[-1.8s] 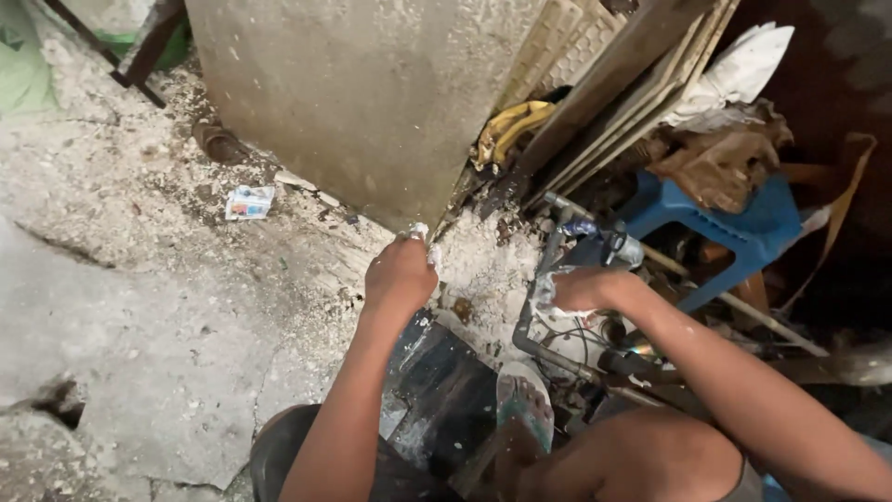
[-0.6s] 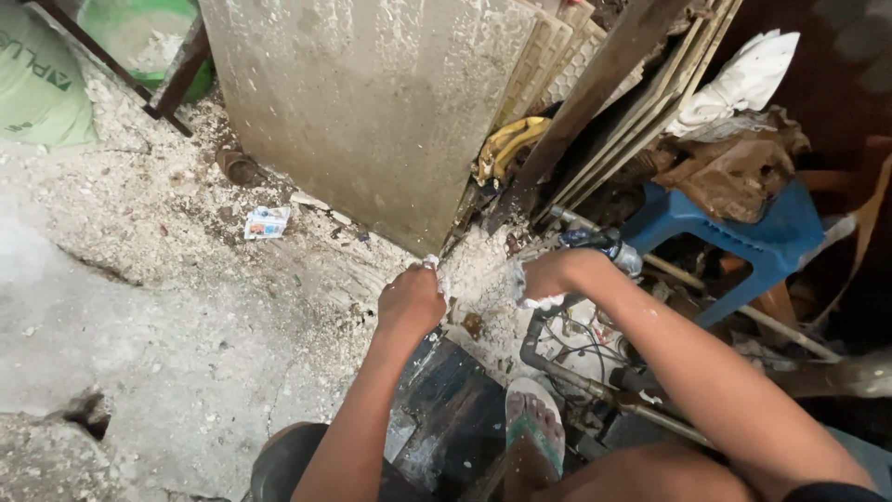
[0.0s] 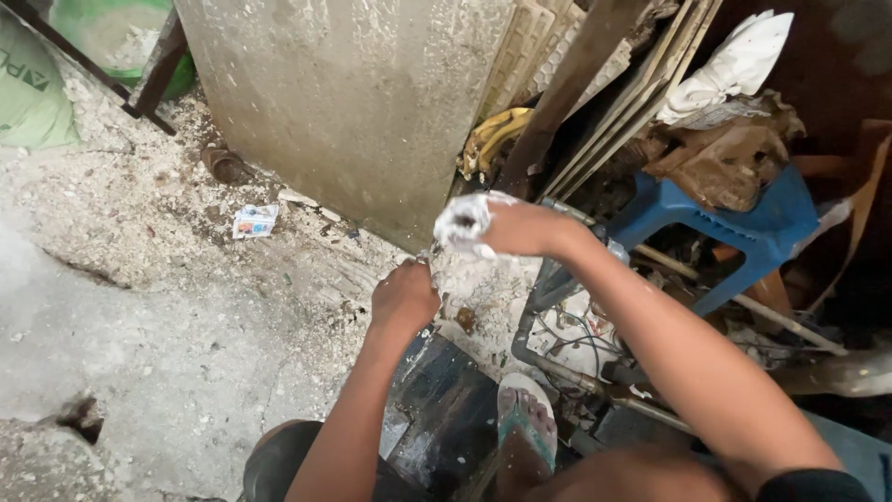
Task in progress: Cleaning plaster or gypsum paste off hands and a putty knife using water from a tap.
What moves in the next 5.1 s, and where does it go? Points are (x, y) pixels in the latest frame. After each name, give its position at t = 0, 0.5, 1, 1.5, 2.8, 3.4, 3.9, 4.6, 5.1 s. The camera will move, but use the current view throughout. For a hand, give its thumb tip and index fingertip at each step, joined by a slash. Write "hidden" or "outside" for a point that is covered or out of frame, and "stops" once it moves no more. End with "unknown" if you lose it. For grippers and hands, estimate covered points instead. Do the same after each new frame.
left hand: (428, 292)/(419, 281) (431, 294)/(422, 286) (448, 286)/(438, 279) (458, 272)/(447, 265) (481, 249)/(475, 241) (493, 238)/(488, 233) (501, 257)/(496, 253) (496, 245)/(492, 243) (499, 239)/(497, 239)
right hand: (439, 243)/(452, 228) (467, 261)/(469, 246) (478, 266)/(476, 251) (491, 247)/(504, 237) (519, 208)/(515, 200) (536, 215)/(518, 206) (516, 204)/(493, 203) (484, 207)/(472, 207) (492, 227)/(481, 223)

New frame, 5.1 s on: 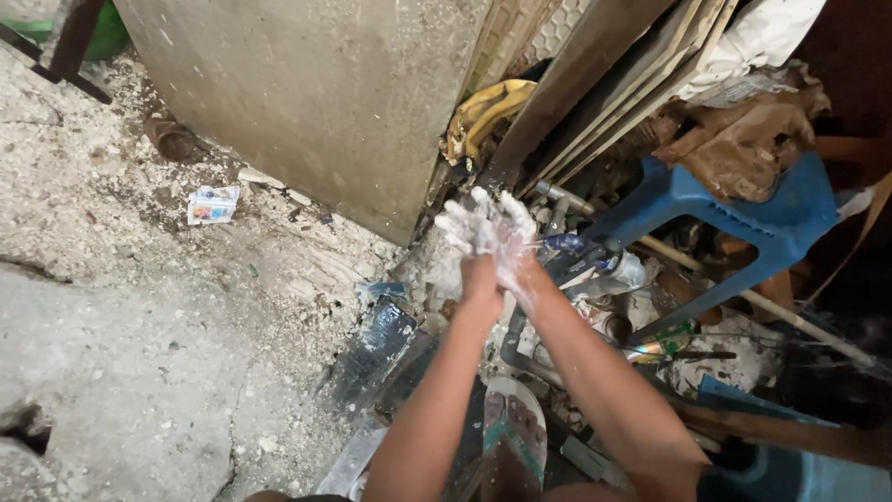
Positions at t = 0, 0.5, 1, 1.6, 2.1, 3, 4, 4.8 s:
left hand: (489, 231)/(486, 229) (498, 231)/(496, 230) (498, 233)/(497, 233) (492, 228)/(493, 231) (484, 216)/(456, 231) (516, 233)/(495, 216) (506, 236)/(513, 238) (470, 244)/(478, 249)
right hand: (481, 215)/(468, 210) (504, 207)/(482, 195) (526, 194)/(483, 174) (518, 202)/(482, 185) (496, 196)/(467, 188) (483, 222)/(482, 211) (463, 258)/(509, 243) (480, 264)/(492, 242)

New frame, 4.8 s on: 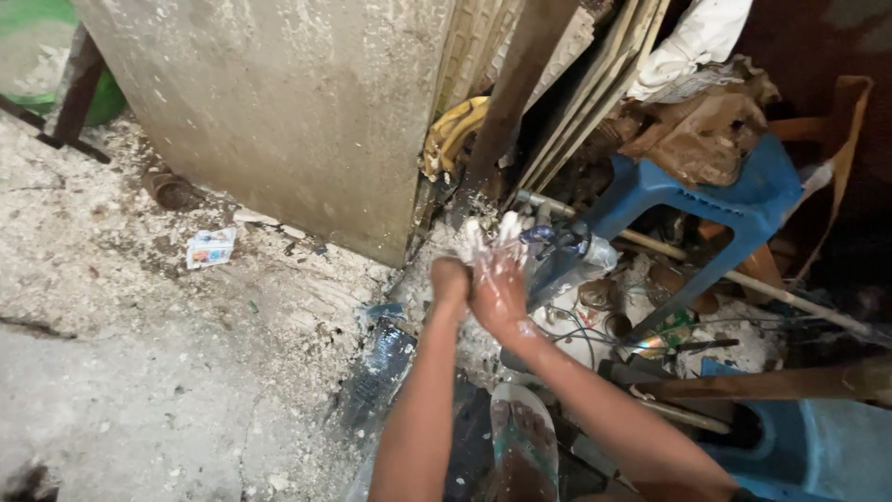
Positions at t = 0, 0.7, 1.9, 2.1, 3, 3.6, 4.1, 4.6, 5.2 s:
left hand: (457, 258)/(467, 263) (466, 250)/(476, 257) (434, 253)/(443, 252) (487, 249)/(481, 257) (470, 262)/(480, 262) (477, 256)/(485, 262) (469, 253)/(479, 258) (482, 264)/(482, 268) (484, 253)/(499, 261)
right hand: (470, 277)/(479, 255) (475, 277)/(465, 251) (452, 310)/(443, 280) (471, 282)/(465, 249) (457, 317)/(456, 284) (464, 313)/(461, 277) (460, 312)/(460, 282) (470, 280)/(470, 265) (455, 308)/(463, 281)

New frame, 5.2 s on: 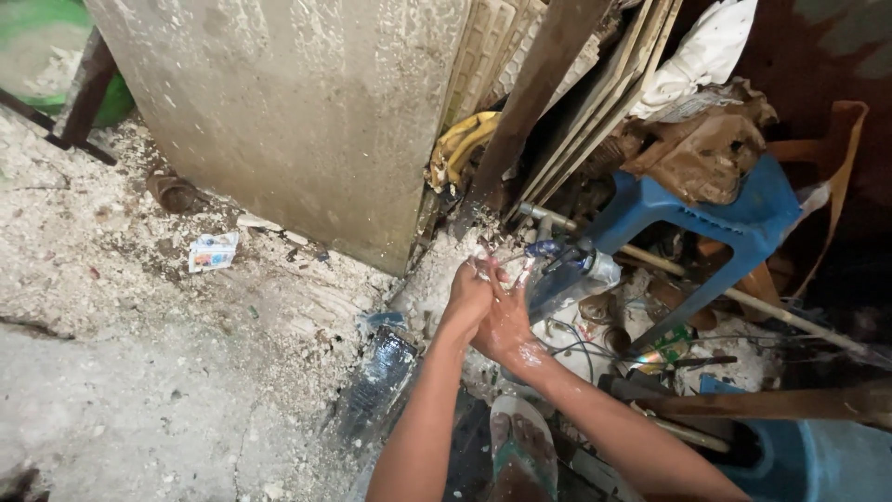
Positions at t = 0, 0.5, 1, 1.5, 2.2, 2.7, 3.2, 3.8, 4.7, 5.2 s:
left hand: (488, 268)/(503, 276) (471, 251)/(500, 267) (466, 253)/(493, 269) (440, 237)/(468, 239) (497, 258)/(502, 265) (473, 263)/(481, 260) (483, 251)/(502, 253) (522, 236)/(505, 218) (465, 238)/(468, 221) (488, 232)/(477, 219)
right hand: (458, 322)/(466, 295) (469, 326)/(473, 301) (465, 325)/(466, 300) (474, 293)/(464, 303) (545, 246)/(517, 212) (518, 256)/(503, 219) (532, 246)/(511, 208) (540, 238)/(524, 210) (494, 236)/(473, 224) (486, 218)/(459, 215)

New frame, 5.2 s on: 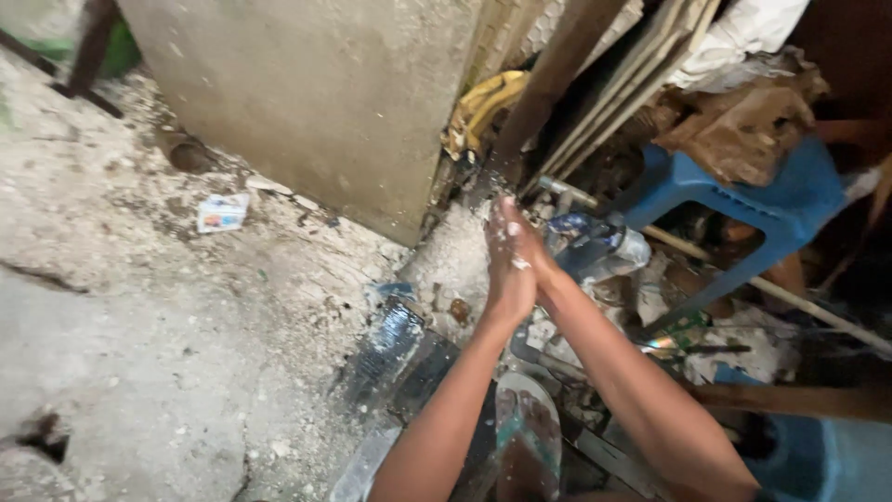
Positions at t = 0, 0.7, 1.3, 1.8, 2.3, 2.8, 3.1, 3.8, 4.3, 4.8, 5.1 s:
left hand: (513, 208)/(500, 193) (509, 222)/(486, 196) (502, 222)/(463, 194) (497, 226)/(467, 192) (508, 242)/(493, 211) (510, 249)/(490, 211) (498, 256)/(507, 227) (499, 261)/(501, 242) (504, 276)/(507, 241) (509, 279)/(509, 249) (512, 273)/(515, 241)
right hand: (509, 192)/(480, 187) (522, 221)/(507, 247) (513, 218)/(492, 238) (507, 216)/(490, 235) (492, 236)/(488, 212) (493, 197)/(488, 220) (517, 181)/(494, 195) (525, 199)/(506, 225) (481, 240)/(501, 203) (497, 217)/(488, 230) (525, 207)/(495, 233)

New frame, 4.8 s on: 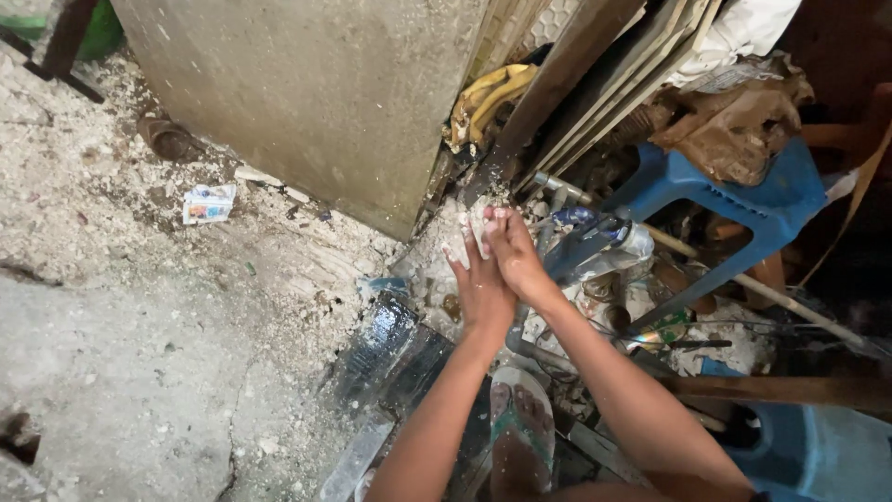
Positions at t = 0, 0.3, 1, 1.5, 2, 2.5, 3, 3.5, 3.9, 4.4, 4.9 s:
left hand: (506, 277)/(506, 247) (510, 270)/(512, 239) (509, 263)/(504, 238) (514, 274)/(517, 243) (511, 268)/(511, 244) (503, 271)/(510, 240) (509, 272)/(511, 245) (538, 305)/(531, 297) (520, 303)/(514, 300) (536, 303)/(522, 296) (479, 252)/(490, 232)
right hand: (499, 214)/(487, 227) (525, 204)/(494, 231) (474, 246)/(494, 203) (527, 197)/(495, 241) (528, 197)/(501, 230) (511, 209)/(503, 220) (523, 197)/(504, 237) (496, 207)/(487, 216) (486, 244)/(478, 252) (493, 239)/(482, 235) (488, 232)/(474, 244)

